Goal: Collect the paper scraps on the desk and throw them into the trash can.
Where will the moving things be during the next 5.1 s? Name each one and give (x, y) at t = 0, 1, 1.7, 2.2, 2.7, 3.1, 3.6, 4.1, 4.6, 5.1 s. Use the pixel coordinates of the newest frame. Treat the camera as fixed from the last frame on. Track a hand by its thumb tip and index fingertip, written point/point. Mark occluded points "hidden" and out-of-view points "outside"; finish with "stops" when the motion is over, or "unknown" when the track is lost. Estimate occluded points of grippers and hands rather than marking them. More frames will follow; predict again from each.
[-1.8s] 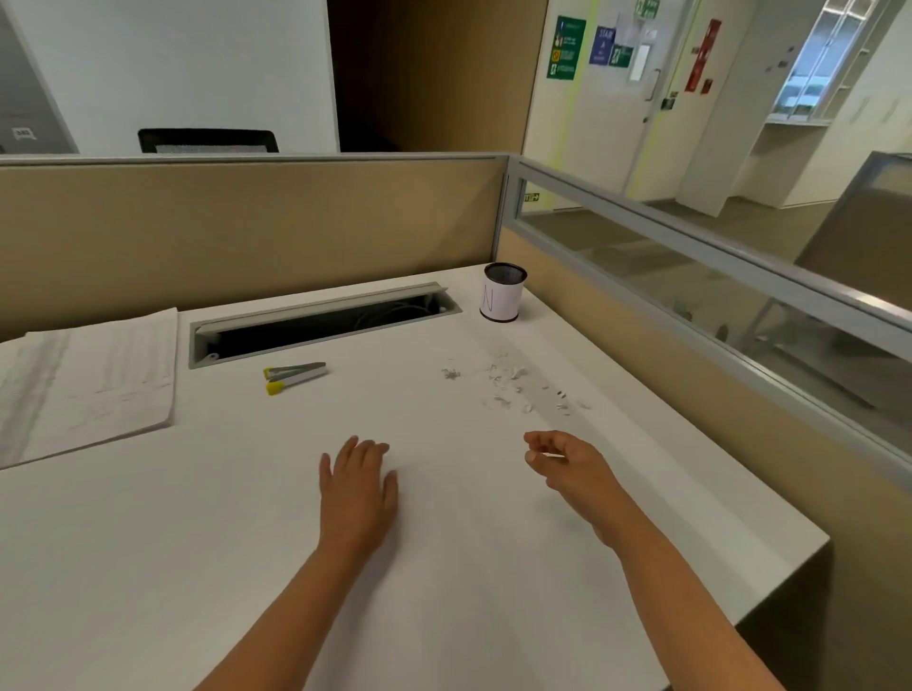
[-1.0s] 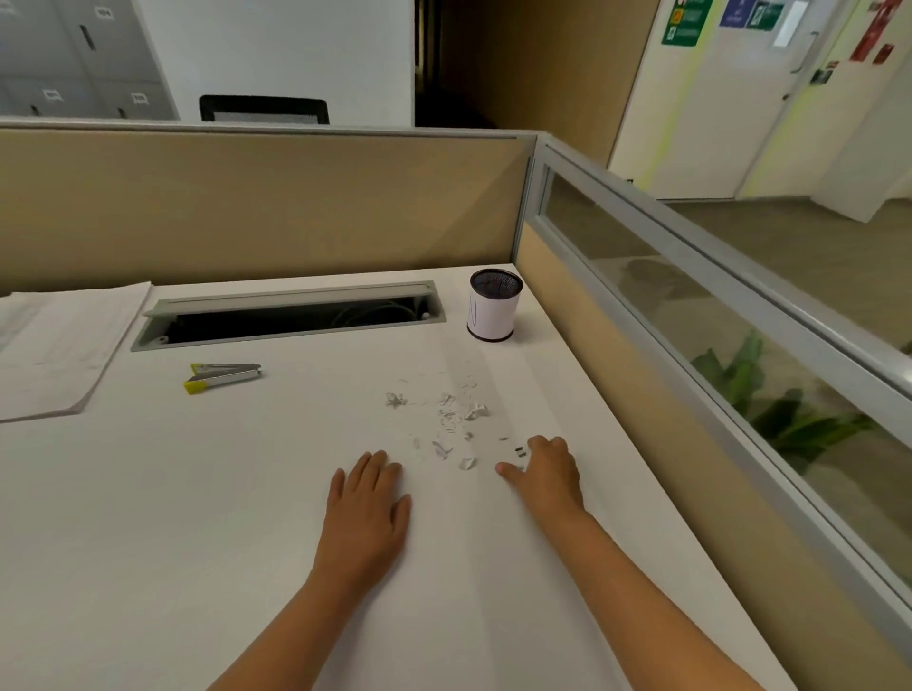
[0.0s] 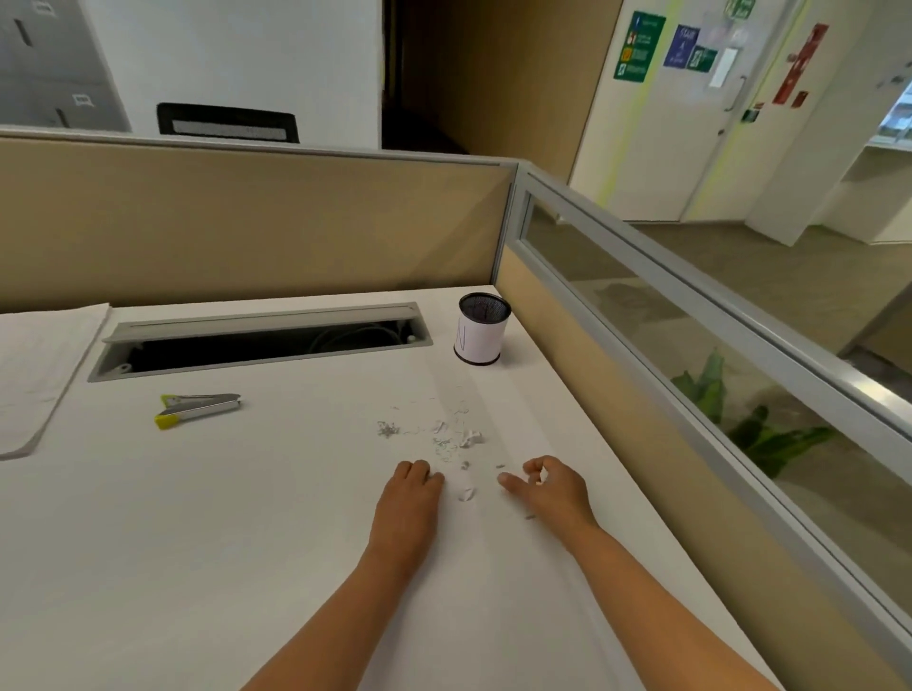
small white paper scraps: (542, 474) (484, 298) hidden hidden hidden hidden hidden hidden hidden hidden
small white paper scrap: hidden hidden hidden hidden hidden hidden (476, 333) (484, 295) hidden hidden
left hand: (414, 532)/(428, 511) (426, 489)/(434, 482) (421, 487)/(434, 463) (468, 490)/(467, 497) (472, 525)/(475, 521) (467, 508)/(475, 510) (473, 329)/(473, 337) (482, 301)/(479, 288) (410, 371)/(408, 363) (367, 463)/(334, 433)
right hand: (502, 475)/(522, 470) (494, 296)/(495, 301) (496, 427)/(497, 412) (529, 515)/(511, 491) (536, 493)/(512, 487) (530, 487)/(521, 483) (517, 465)/(511, 460) (512, 462)/(512, 446) (523, 460)/(516, 452) (462, 430)/(475, 417)

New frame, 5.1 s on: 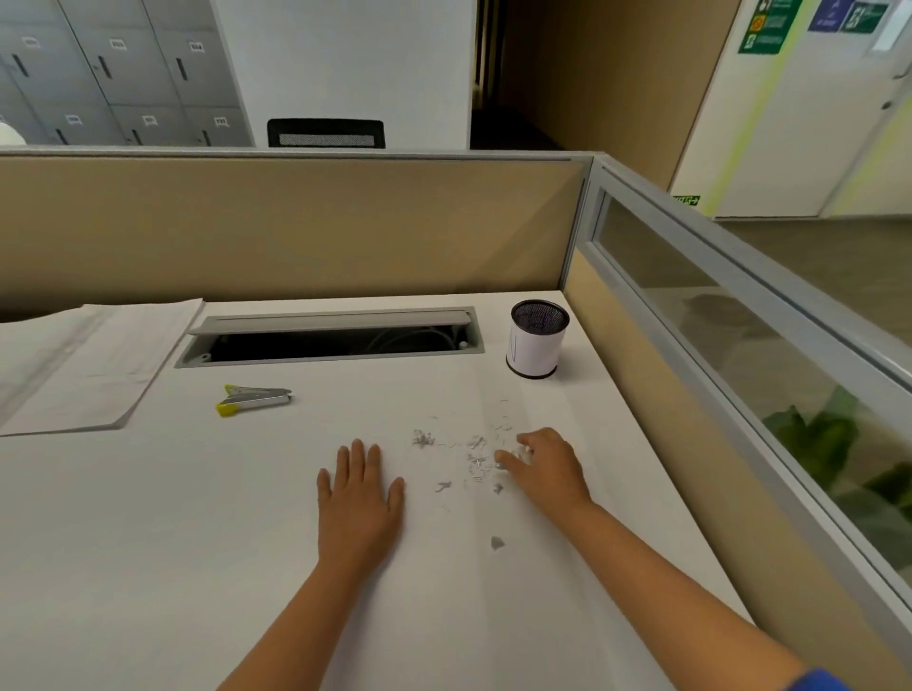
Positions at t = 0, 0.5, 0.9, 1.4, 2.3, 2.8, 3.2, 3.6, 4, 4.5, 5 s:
crumpled white paper scraps: (519, 454) (483, 424) (474, 435) (529, 307) hidden hidden hidden hidden hidden hidden hidden
clump of shredded paper: (423, 439) (423, 439) (423, 439) (423, 439) (423, 439) (418, 440) (456, 456) (479, 432) (519, 333) (541, 309) hidden
right hand: (498, 452)/(517, 439) (493, 420)/(482, 424) (489, 442)/(478, 439) (540, 308)/(536, 312) (488, 436)/(516, 403) (416, 446)/(406, 415) (475, 453)/(458, 456) (487, 427)/(477, 426) (519, 331)/(516, 325) (548, 305)/(540, 301) (462, 475)/(513, 432)

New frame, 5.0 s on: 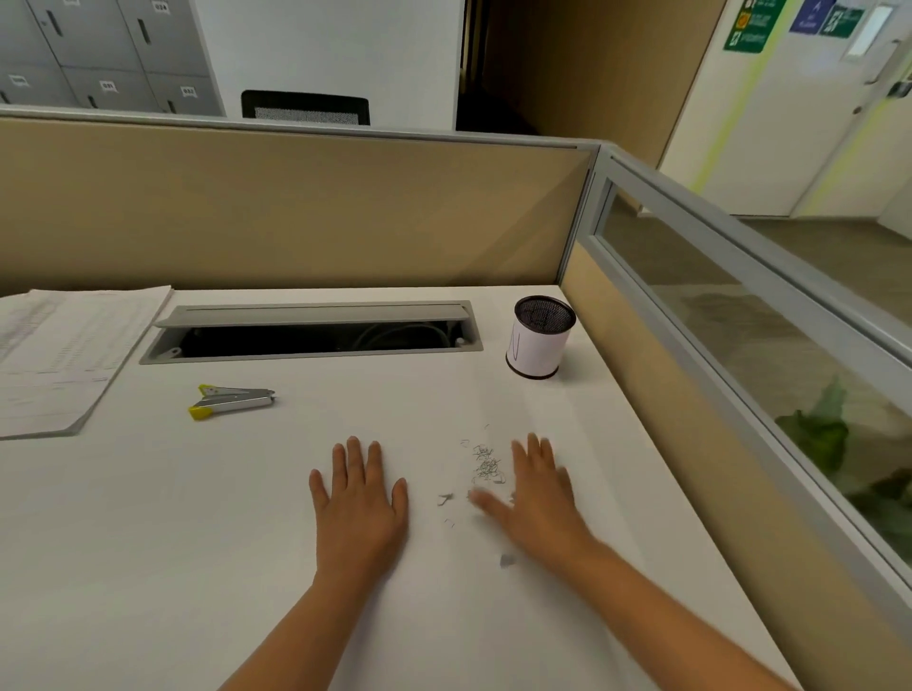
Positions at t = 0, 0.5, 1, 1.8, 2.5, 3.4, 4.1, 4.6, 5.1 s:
bunch of torn paper bits: (486, 464) (486, 464) (444, 485) (498, 448) (537, 317) hidden hidden hidden hidden
left hand: (396, 480)/(369, 436) (398, 481)/(369, 437) (397, 474)/(368, 434) (392, 479)/(366, 438) (394, 481)/(367, 436) (448, 493)/(415, 431) (514, 491)/(512, 435) (465, 510)/(482, 463) (447, 558)/(459, 554)
right hand: (468, 488)/(519, 439) (439, 477)/(507, 428) (436, 490)/(441, 477) (497, 439)/(492, 435) (548, 304)/(537, 303) (502, 535)/(551, 471) (549, 497)/(558, 457) (535, 503)/(544, 464) (537, 506)/(540, 467)

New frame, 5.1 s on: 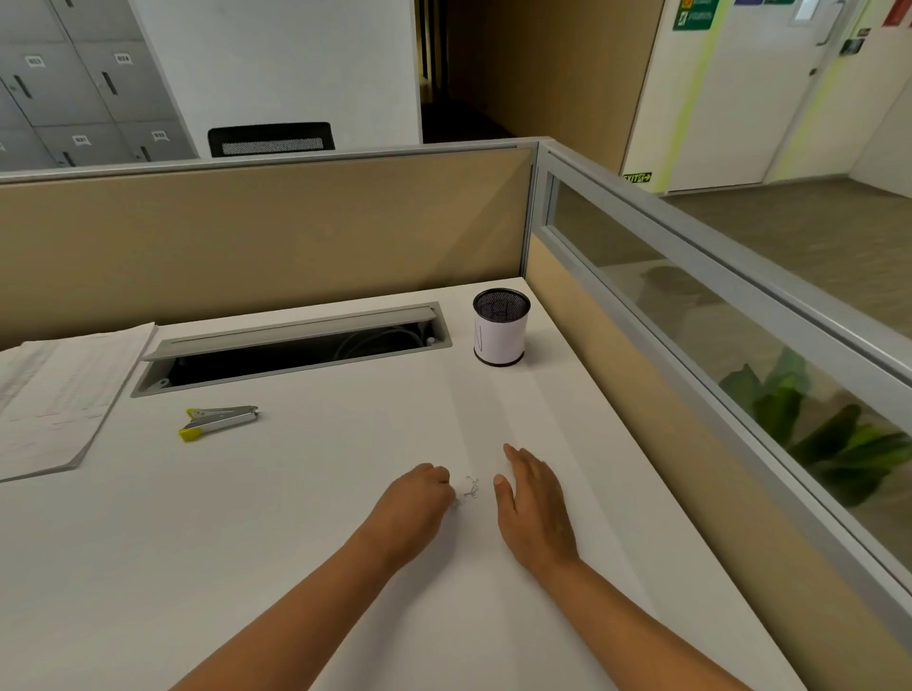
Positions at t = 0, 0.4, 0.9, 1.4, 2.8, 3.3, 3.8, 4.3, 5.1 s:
tiny paper shreds: (465, 489) (460, 493) (467, 482) (467, 471) (502, 292) hidden hidden hidden hidden
tiny paper crumbs: hidden hidden hidden hidden (474, 482) (474, 482) (466, 494) (459, 506) (467, 399)
left hand: (429, 537)/(439, 531) (425, 476)/(428, 475) (458, 486)/(466, 491) (461, 478)/(470, 495) (489, 290)/(501, 291) (432, 430)/(433, 411) (381, 527)/(357, 479) (376, 527)/(356, 479) (381, 501)/(363, 459)
right hand: (501, 477)/(507, 444) (504, 479)/(502, 452) (504, 478)/(503, 451) (503, 478)/(504, 450) (507, 475)/(508, 445) (511, 473)/(508, 448) (456, 499)/(433, 467) (483, 511)/(463, 514) (467, 401)/(463, 393)

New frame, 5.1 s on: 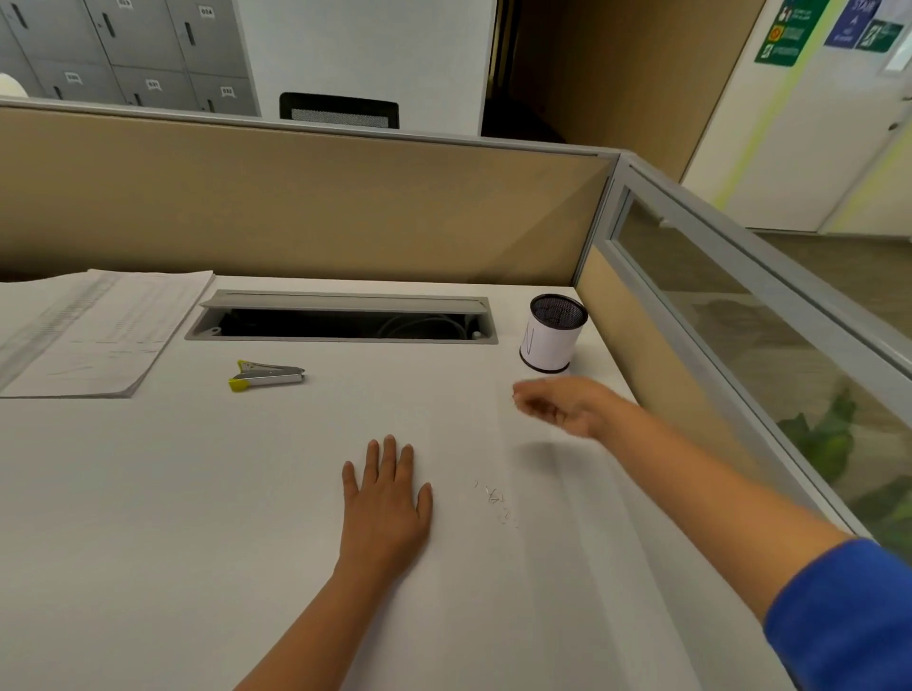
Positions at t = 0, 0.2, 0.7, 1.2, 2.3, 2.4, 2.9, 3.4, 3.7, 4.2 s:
tiny paper crumbs: (520, 398) (560, 309) (565, 286) (567, 288) hidden hidden hidden hidden hidden hidden
tiny paper crumbs: (494, 497) (494, 497) (494, 497) (494, 497) (494, 497) (494, 497) (474, 506) (484, 499) (486, 504) (489, 511)
right hand: (517, 400)/(516, 391) (558, 312)/(557, 303) (584, 289)/(568, 285) (580, 291)/(568, 289) (445, 520)/(499, 460) (446, 508)/(485, 449) (487, 501)/(471, 494) (504, 480)/(482, 477) (501, 510)/(463, 490) (500, 498)/(486, 501)

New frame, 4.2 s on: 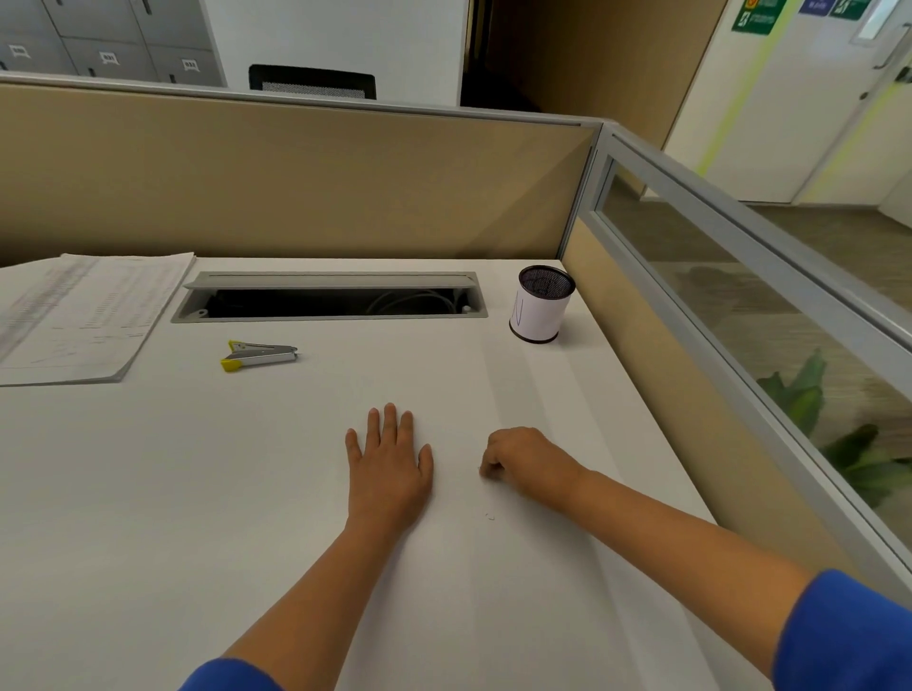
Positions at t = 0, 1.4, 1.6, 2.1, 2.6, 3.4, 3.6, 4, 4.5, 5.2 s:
tiny paper crumbs: (487, 473) (553, 263) (552, 261) hidden hidden hidden hidden hidden hidden hidden
tiny paper specks: hidden (488, 473) (488, 473) hidden hidden hidden (478, 471) (481, 470) (496, 444) (559, 266)
left hand: (422, 441)/(404, 407) (432, 416)/(413, 381) stops
right hand: (496, 462)/(482, 466) (563, 266)/(554, 263) (562, 266)/(554, 260) (470, 501)/(461, 453) (474, 508)/(464, 441) (488, 480)/(466, 448) (499, 474)/(479, 467) (495, 454)/(481, 458) (498, 449)/(490, 444) (565, 265)/(555, 272)

